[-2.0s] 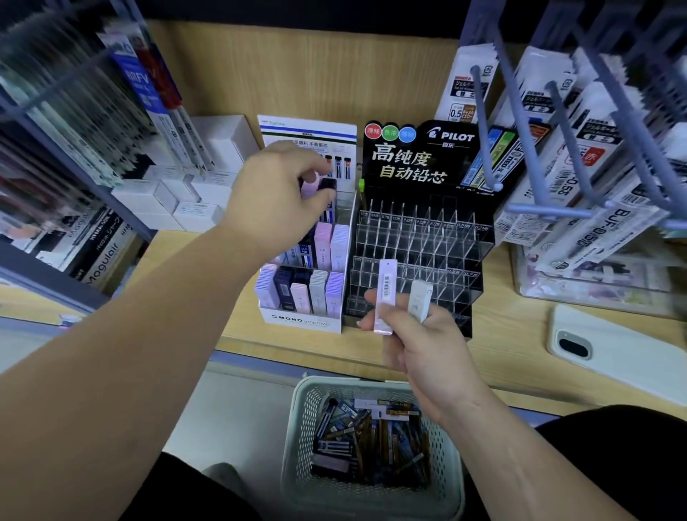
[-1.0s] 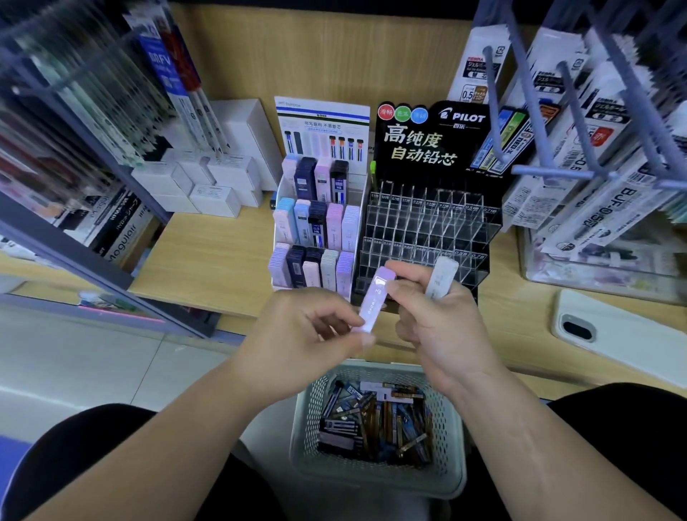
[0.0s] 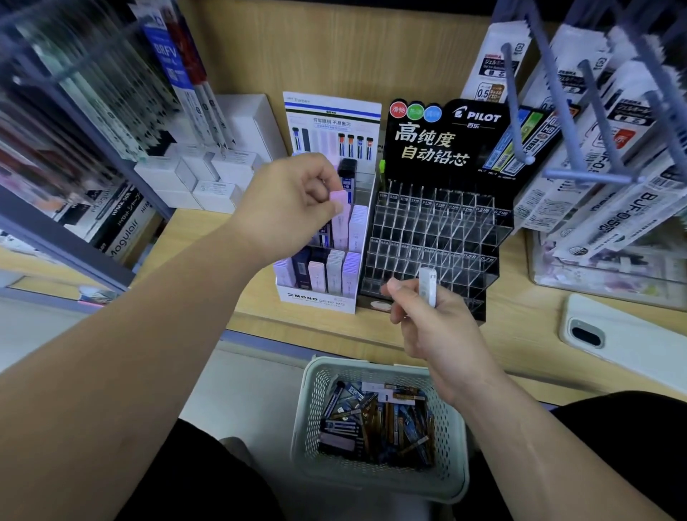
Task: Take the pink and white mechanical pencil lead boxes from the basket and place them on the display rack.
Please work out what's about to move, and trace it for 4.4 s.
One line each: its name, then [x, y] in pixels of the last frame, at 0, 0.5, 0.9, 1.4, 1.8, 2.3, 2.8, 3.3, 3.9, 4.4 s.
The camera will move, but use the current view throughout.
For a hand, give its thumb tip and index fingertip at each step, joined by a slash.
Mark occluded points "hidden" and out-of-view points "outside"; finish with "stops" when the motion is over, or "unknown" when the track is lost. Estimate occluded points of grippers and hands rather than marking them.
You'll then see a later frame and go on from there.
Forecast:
white pencil lead box: [427, 289] [424, 290] [423, 290] [423, 290] [423, 292] [402, 310] [419, 302] [382, 302] [345, 269] [343, 273]
left hand: [337, 204]/[335, 198] [342, 214]/[340, 209] [335, 215]/[332, 209] [333, 212]/[328, 212] [333, 223]/[331, 223] [320, 237]/[319, 217] [333, 247]/[318, 224] [321, 232]/[308, 211] [309, 277]/[299, 200] [291, 287]/[282, 203]
right hand: [392, 282]/[388, 299] [389, 282]/[393, 306] [388, 284]/[390, 302] [390, 285]/[391, 306] [390, 286]/[384, 301] [411, 292]/[363, 297] [402, 280]/[383, 295] [370, 287]/[374, 273] [337, 260]/[333, 255] [330, 272]/[327, 261]

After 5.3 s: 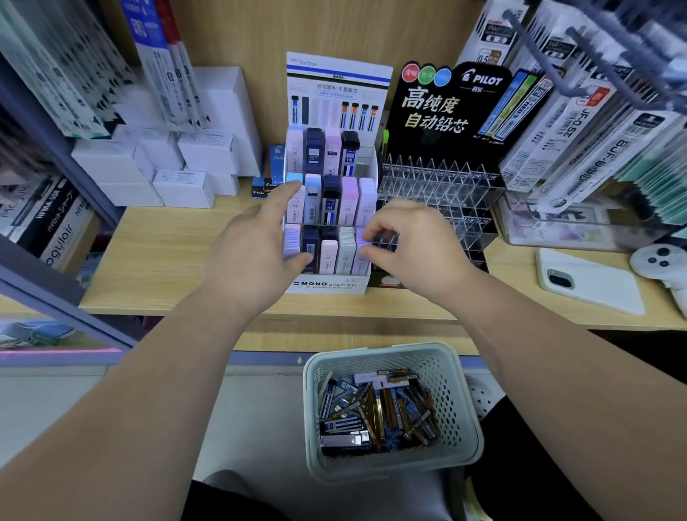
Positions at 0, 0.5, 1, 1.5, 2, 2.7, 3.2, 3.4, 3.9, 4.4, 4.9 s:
bunch of pink, lilac and black lead boxes: [377, 380] [377, 380] [377, 380] [378, 383] [383, 396] [352, 386] [355, 393] [359, 398] [378, 372] [345, 412] [342, 423]
left hand: [310, 255]/[293, 179] [272, 339]/[244, 289] [304, 414]/[300, 418] [314, 411]/[309, 427] stops
right hand: [360, 250]/[366, 242] [393, 386]/[390, 378] [403, 386]/[388, 373] [399, 391]/[382, 375] [382, 402]/[385, 392] [356, 389]/[356, 385] [366, 399]/[356, 386] [367, 398]/[362, 395] [377, 378]/[382, 378] [337, 434]/[343, 418] [338, 442]/[340, 414]

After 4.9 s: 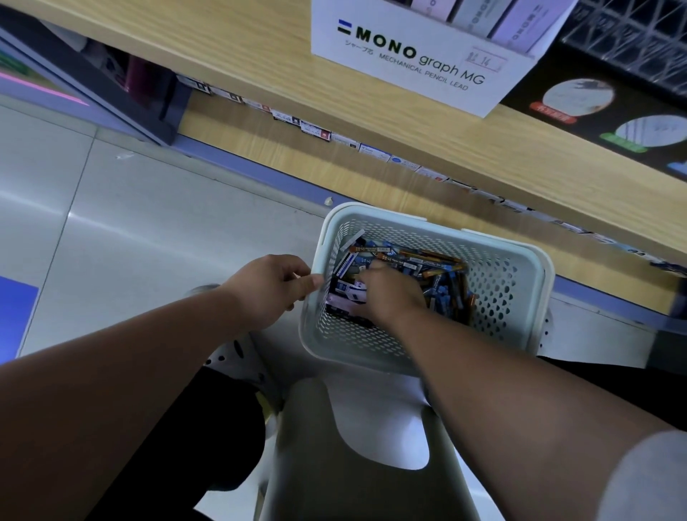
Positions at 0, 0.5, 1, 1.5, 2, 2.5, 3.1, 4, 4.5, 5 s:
bunch of pink, lilac and black lead boxes: [356, 291] [370, 293] [358, 293] [350, 295] [354, 299] [351, 296] [358, 299] [352, 301] [375, 298] [439, 284]
left hand: [323, 275]/[316, 287] [322, 274]/[313, 288] [323, 275]/[313, 287] [323, 273]/[312, 289] [323, 273]/[311, 288] [325, 273]/[312, 286] [326, 273]/[313, 284] [326, 274]/[313, 281] [327, 276]/[314, 279] [344, 259]/[328, 259]
right hand: [346, 309]/[358, 280] [366, 306]/[368, 276] [338, 306]/[364, 295] [350, 315]/[358, 277] [357, 314]/[363, 289] [361, 307]/[364, 285] [356, 316]/[371, 285] [353, 320]/[368, 295] [372, 314]/[391, 310] [437, 299]/[448, 295]

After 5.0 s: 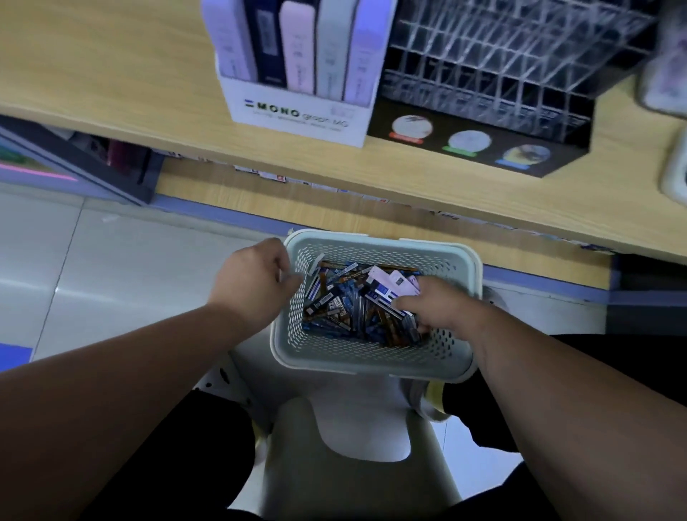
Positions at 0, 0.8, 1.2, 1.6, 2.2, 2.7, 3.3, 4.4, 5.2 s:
bunch of pink, lilac and black lead boxes: [392, 288] [439, 294] [455, 300] [453, 301] [455, 296] [455, 299] [448, 286] outside [548, 23]
black striped pencil lead box: hidden hidden hidden hidden hidden [329, 290] [348, 302] [398, 36] outside
black striped pencil lead box: hidden hidden hidden hidden hidden hidden [372, 270] outside outside
left hand: [297, 273]/[281, 274] [337, 300]/[322, 284] [329, 296]/[311, 281] [336, 300]/[322, 293] [329, 294]/[327, 288] [311, 307]/[313, 298] [378, 296]/[365, 273] outside outside
right hand: [391, 300]/[402, 296] [437, 304]/[458, 314] [455, 312]/[464, 319] [452, 312]/[460, 321] [448, 308]/[458, 316] [449, 308]/[460, 320] [445, 300]/[457, 309] [498, 40]/[510, 25] [511, 71]/[486, 86]

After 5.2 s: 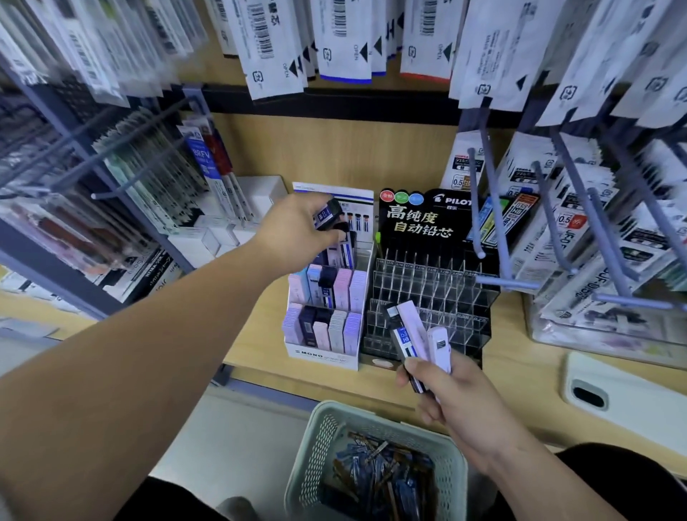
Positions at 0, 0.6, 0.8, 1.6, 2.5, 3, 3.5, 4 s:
bunch of pink, lilac and black lead boxes: [418, 341] [419, 338] [418, 338] [422, 337] [434, 334] [432, 333] stops
black striped pencil lead box: [343, 238] [348, 247] [347, 248] [327, 273] [349, 261] [354, 239] [360, 242] [356, 250]
black striped pencil lead box: [325, 216] [334, 227] [336, 230] [307, 290] [324, 284] [327, 247] [331, 248] [323, 221]
left hand: [341, 231]/[334, 226] [346, 236]/[339, 227] [345, 239]/[337, 232] [317, 250]/[333, 263] [349, 278]/[348, 257] [341, 268]/[350, 239] [355, 262]/[365, 237] [358, 228]/[353, 225]
right hand: [404, 360]/[398, 363] [408, 361]/[401, 364] [407, 360]/[398, 360] [409, 358]/[404, 368] [420, 353]/[414, 354] [420, 355]/[413, 351] [417, 356]/[409, 353] [415, 357]/[409, 355]

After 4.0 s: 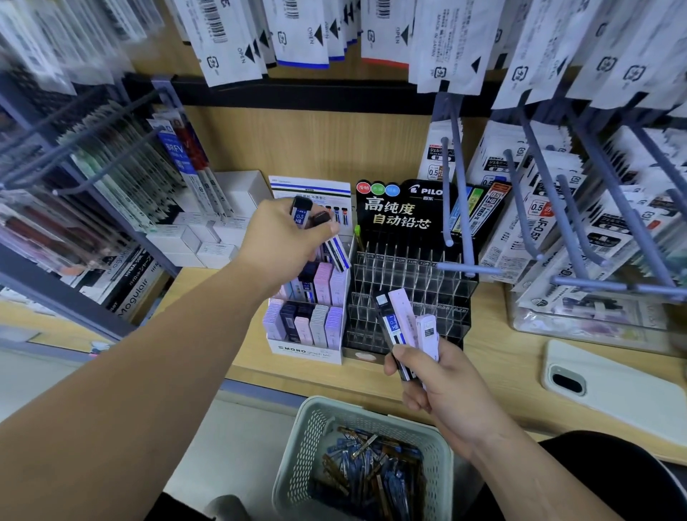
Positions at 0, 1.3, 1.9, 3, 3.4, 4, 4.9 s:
black striped pencil lead box: [299, 215] [335, 216] [335, 213] [308, 245] [330, 228] [335, 240] [337, 241]
left hand: [335, 221]/[330, 219] [345, 223]/[332, 225] [344, 219]/[343, 216] [307, 218]/[313, 220] [333, 213]/[330, 204] [345, 232]/[343, 226] [339, 227]/[340, 222]
right hand: [395, 349]/[389, 347] [395, 351]/[386, 350] [397, 351]/[387, 350] [390, 353]/[390, 361] [398, 350]/[395, 352] stops

